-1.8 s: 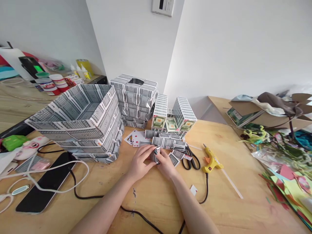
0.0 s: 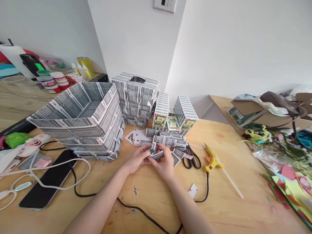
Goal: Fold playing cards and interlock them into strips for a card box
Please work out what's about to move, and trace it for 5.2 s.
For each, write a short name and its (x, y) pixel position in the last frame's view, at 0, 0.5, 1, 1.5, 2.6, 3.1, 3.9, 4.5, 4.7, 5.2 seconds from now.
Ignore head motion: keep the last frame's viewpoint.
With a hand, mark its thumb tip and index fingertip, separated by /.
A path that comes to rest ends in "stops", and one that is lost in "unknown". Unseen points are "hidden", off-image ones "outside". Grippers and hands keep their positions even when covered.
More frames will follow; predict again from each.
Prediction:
folded grey-backed playing card unit: (156, 153) (156, 153) (155, 150) (156, 150) (152, 150) (152, 151) (152, 150) (152, 151) (152, 149) (151, 156)
left hand: (153, 151)/(155, 146) (150, 156)/(156, 152) (152, 156)/(151, 142) (150, 156)/(153, 142) (150, 154)/(150, 143) (150, 155)/(152, 144) (146, 154)/(152, 142) (148, 156)/(154, 143) (151, 153)/(151, 140) (150, 150)/(151, 153)
right hand: (150, 158)/(157, 145) (148, 160)/(155, 145) (156, 155)/(161, 140) (160, 150)/(165, 140) (156, 151)/(150, 153) (157, 152)/(152, 155) (153, 157)/(153, 144) (155, 156)/(152, 148) (156, 153)/(154, 149) (151, 156)/(154, 156)

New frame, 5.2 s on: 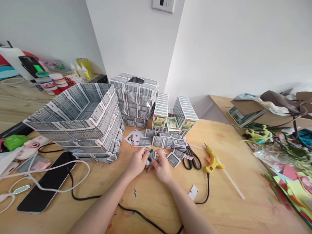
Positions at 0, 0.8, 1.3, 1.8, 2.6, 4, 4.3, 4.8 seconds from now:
folded grey-backed playing card unit: (151, 157) (152, 158) (153, 156) (155, 150) (155, 155) (154, 162) stops
two of diamonds playing card: (145, 142) (145, 142) (145, 142) (147, 143) (148, 147) (149, 148) (151, 154) (152, 152)
left hand: (150, 151)/(150, 154) (150, 151)/(147, 159) (150, 152)/(148, 158) (146, 152)/(146, 139) (147, 151)/(148, 140) (143, 149)/(148, 146) (143, 147)/(144, 139) (143, 147)/(141, 138)
right hand: (151, 157)/(153, 157) (158, 154)/(155, 156) (159, 153)/(157, 153) (158, 154)/(161, 144) (159, 156)/(156, 154) (157, 156)/(159, 142) (157, 153)/(155, 152) (160, 152)/(159, 152)

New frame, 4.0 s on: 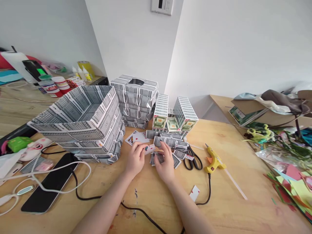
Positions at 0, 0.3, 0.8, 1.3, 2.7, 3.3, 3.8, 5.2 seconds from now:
two of diamonds playing card: (149, 149) (151, 154) (152, 153) stops
red-suit playing card: hidden (144, 141) (144, 142) (145, 141) (147, 148) stops
left hand: (144, 149)/(149, 147) (144, 147)/(144, 140) (143, 148)/(141, 139) (139, 144)/(140, 142) (150, 149)/(149, 149) (149, 149)/(147, 154) (149, 149)/(148, 154) (149, 150)/(150, 147)
right hand: (158, 156)/(160, 143) (158, 154)/(156, 152) (161, 152)/(160, 153) (163, 150)/(162, 149) (159, 151)/(158, 150) stops

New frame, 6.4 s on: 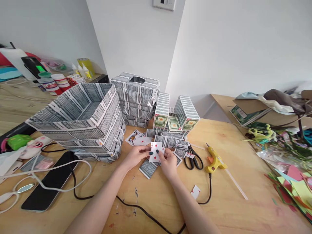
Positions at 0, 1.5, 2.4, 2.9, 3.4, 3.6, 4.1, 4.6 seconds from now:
left hand: (153, 154)/(156, 150) (152, 151)/(154, 148) (153, 149)/(152, 151) (152, 148)/(151, 154) (153, 150)/(150, 161) (152, 150)/(150, 161) (151, 151)/(150, 158) (150, 151)/(145, 159)

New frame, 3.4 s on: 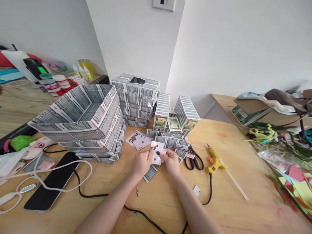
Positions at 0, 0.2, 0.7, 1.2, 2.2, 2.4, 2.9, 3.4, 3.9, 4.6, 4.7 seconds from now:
left hand: (153, 150)/(151, 161) (152, 150)/(150, 162) (151, 151)/(151, 158) (150, 151)/(146, 160) (150, 151)/(148, 158) (155, 155)/(153, 160) (152, 154)/(152, 157) (152, 156)/(157, 153) (151, 153)/(149, 159) (154, 156)/(153, 162) (154, 156)/(154, 161)
right hand: (158, 154)/(158, 152) (159, 155)/(157, 152) (159, 152)/(157, 151) (159, 153)/(158, 153) (161, 151)/(158, 151) (163, 152)/(162, 152) (162, 151)/(160, 148) (166, 151)/(164, 153) (161, 152)/(158, 150) (164, 151)/(160, 148) (164, 151)/(160, 148)

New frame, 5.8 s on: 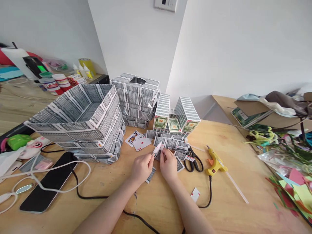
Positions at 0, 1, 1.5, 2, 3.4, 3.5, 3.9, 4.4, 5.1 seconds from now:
two of diamonds playing card: (157, 150) (155, 151) (154, 153) (154, 155) (154, 155) (155, 156) (155, 157) (154, 158) (154, 161)
left hand: (153, 157)/(152, 164) (154, 153)/(155, 151) (154, 154)/(157, 154) (150, 151)/(152, 146) (149, 151)/(151, 144) (150, 152)/(151, 144) (150, 152)/(152, 145) (150, 152)/(152, 150) (150, 154)/(152, 153)

